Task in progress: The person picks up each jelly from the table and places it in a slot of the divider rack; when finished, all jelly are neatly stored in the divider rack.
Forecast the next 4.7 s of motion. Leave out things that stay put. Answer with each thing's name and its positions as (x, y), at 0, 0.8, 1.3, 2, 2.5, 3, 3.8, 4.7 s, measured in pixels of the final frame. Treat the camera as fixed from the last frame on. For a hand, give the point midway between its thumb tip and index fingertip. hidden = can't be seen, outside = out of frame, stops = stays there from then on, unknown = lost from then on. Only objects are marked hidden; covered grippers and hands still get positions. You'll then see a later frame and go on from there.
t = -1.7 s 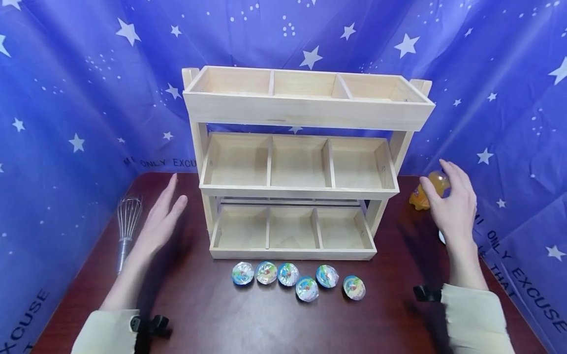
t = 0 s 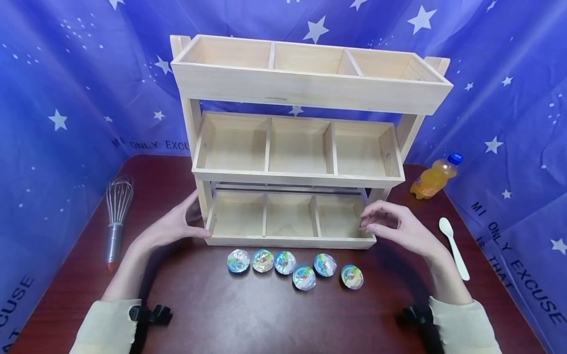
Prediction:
yellow jelly cup: (352, 276) (352, 276) (352, 276) (352, 276) (351, 277) (353, 272) (337, 241) (291, 216)
right hand: (372, 224) (361, 253) (354, 265) (356, 281) (355, 281) (357, 277) (341, 244) (292, 219)

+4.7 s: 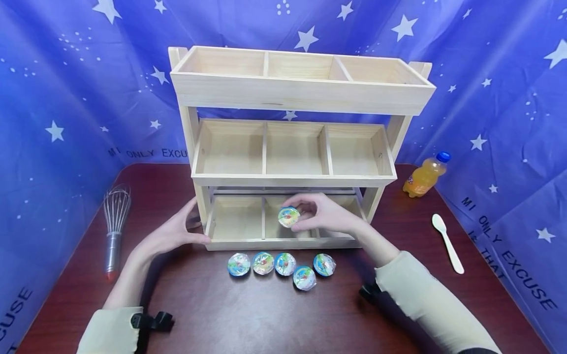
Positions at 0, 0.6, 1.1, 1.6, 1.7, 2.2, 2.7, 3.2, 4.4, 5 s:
yellow jelly cup: (289, 217) (265, 208) (248, 204) (231, 204) (230, 205) (228, 212) stops
right hand: (290, 220) (265, 210) (248, 204) (232, 205) (230, 207) (229, 217) (228, 217) (237, 208) (295, 220) (317, 235)

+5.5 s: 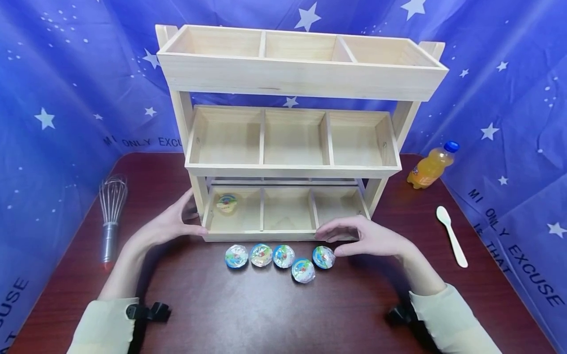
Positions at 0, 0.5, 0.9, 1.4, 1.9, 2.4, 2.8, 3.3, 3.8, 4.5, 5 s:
jelly cup with blue foil lid: (323, 258) (323, 258) (323, 258) (323, 258) (323, 257) (323, 256) (326, 254) (324, 242) (310, 228) (285, 220) (271, 217)
right hand: (331, 244) (331, 253) (327, 259) (324, 261) (325, 260) (325, 260) (327, 259) (328, 245) (312, 232) (286, 224) (271, 221)

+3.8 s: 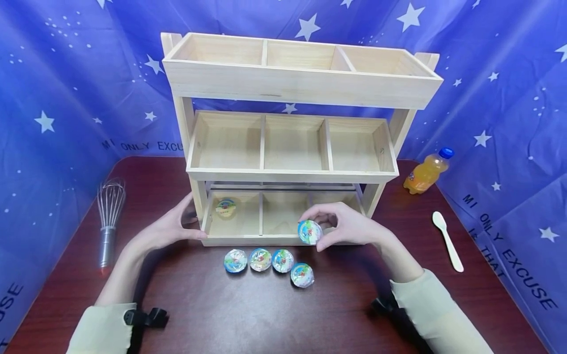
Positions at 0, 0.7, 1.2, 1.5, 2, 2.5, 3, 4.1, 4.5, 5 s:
jelly cup with blue foil lid: (310, 232) (285, 223) (271, 221) (262, 220) (248, 216) (243, 217) (241, 217) (243, 223) stops
right hand: (311, 236) (286, 228) (271, 225) (262, 225) (247, 222) (244, 222) (243, 223) stops

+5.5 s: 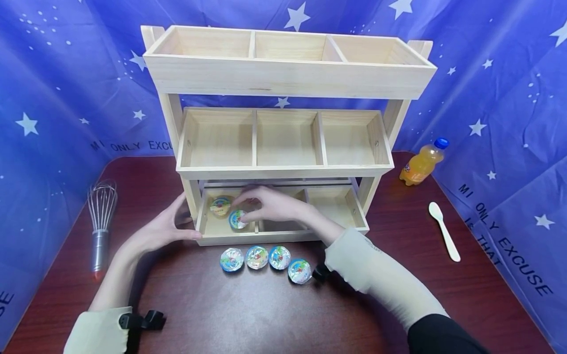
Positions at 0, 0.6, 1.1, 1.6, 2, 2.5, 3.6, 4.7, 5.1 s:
right hand: (240, 215) (267, 218) (285, 229) (300, 256) (306, 264) (308, 271) (304, 276) stops

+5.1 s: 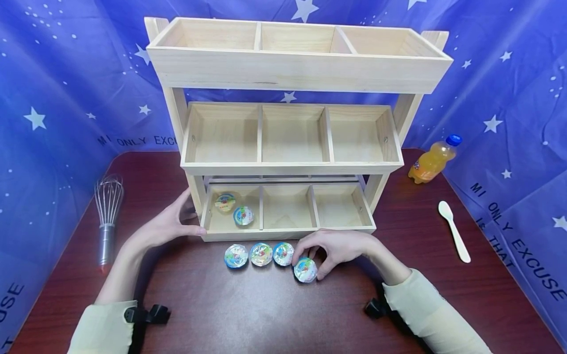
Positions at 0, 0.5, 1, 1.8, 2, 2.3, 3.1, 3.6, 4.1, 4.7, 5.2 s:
jelly cup with blue foil lid: (305, 269) (306, 268) (308, 266) (311, 259) (311, 255) (309, 247) (299, 217) (291, 200) (283, 190) (278, 195) (275, 202)
right hand: (309, 276) (310, 274) (312, 272) (314, 265) (314, 260) (312, 251) (301, 220) (293, 204) (286, 192) (280, 197) (278, 204)

